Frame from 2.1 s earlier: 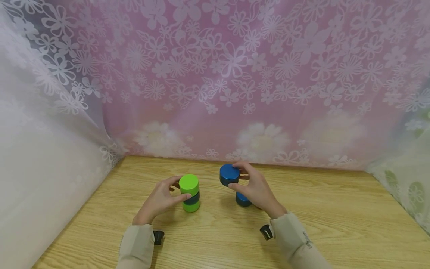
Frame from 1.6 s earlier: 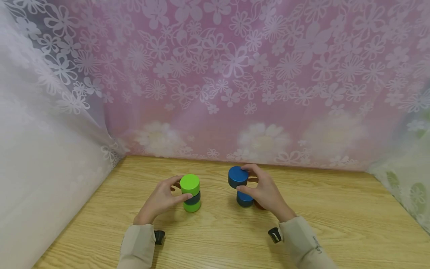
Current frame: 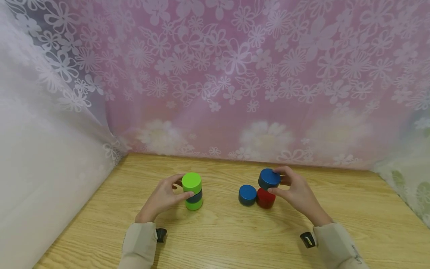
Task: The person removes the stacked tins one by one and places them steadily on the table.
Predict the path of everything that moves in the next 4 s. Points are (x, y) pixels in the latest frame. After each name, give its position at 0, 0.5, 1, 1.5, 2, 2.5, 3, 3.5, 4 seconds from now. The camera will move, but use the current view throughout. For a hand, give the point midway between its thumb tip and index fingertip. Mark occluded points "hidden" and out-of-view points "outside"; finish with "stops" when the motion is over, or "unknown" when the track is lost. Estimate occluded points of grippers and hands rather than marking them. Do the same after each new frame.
blue round tin: (269, 179) (276, 184) (281, 188) (286, 192) (286, 199) stops
left hand: (197, 184) (197, 184) (197, 184) (198, 184) (197, 184) (198, 184) (197, 184) (197, 188) (198, 193)
right hand: (275, 179) (282, 184) (286, 189) (290, 193) (291, 200) (289, 199) (284, 181) (272, 173) (255, 172)

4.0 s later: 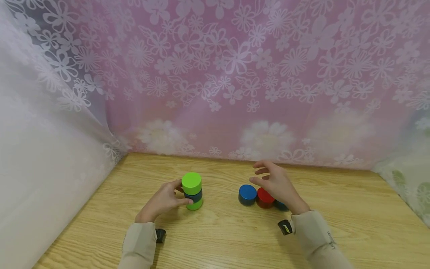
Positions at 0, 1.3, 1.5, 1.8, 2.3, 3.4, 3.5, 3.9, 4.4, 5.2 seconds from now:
green round tin: (191, 183) (191, 183) (191, 183) (191, 183) (191, 183) (192, 182) (192, 182) (195, 181) (203, 180) (221, 181)
right hand: (255, 172) (224, 179) (218, 181) (212, 180) (205, 180) (197, 180) (197, 180) (200, 179) (209, 180) (226, 180)

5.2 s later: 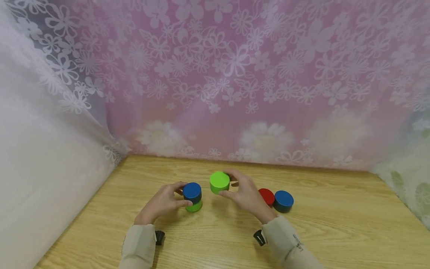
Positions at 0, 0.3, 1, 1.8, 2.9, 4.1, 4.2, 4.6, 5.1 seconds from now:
green round tin: (220, 182) (227, 182) (249, 177) (260, 177) (277, 182) (294, 187) (294, 187) (297, 189) (303, 194)
right hand: (225, 181) (233, 180) (253, 175) (264, 176) (281, 182) (297, 187) (298, 187) (302, 190) (308, 194)

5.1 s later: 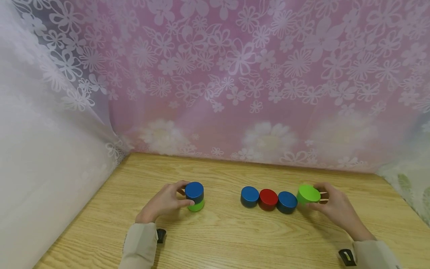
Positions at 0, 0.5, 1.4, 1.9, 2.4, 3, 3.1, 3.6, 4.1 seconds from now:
green round tin: (308, 196) (307, 206) stops
left hand: (199, 192) (199, 192) (198, 194) (197, 202) stops
right hand: (313, 196) (312, 204) (294, 180) (276, 176) (257, 173) (242, 174) (240, 175) (229, 178) (222, 181)

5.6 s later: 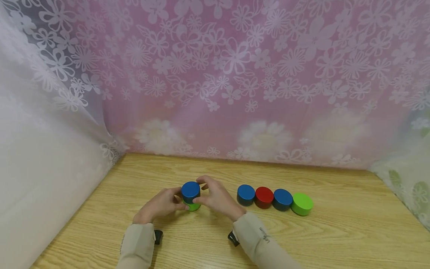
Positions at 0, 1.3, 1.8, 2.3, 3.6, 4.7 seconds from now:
blue round tin: (191, 192) (200, 187) (214, 185) (229, 184) (263, 186) (297, 190)
right hand: (199, 189) (204, 185) (219, 184) (233, 182) (267, 184) (299, 188)

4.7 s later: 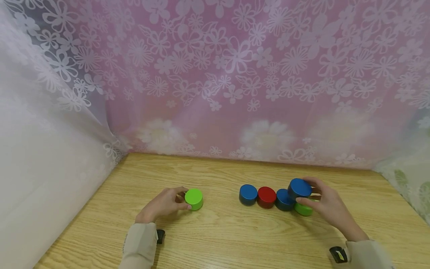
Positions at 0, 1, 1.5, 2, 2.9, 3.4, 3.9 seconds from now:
blue round tin: (300, 190) (321, 194) (328, 197) (326, 208) stops
green round tin: (194, 199) (194, 199) (194, 199) (194, 199) (204, 198) (214, 196) hidden
left hand: (197, 200) (196, 199) (197, 200) (197, 200) (206, 197) (217, 196) unknown
right hand: (302, 188) (324, 191) (331, 195) (330, 207) (330, 199) (329, 198) unknown

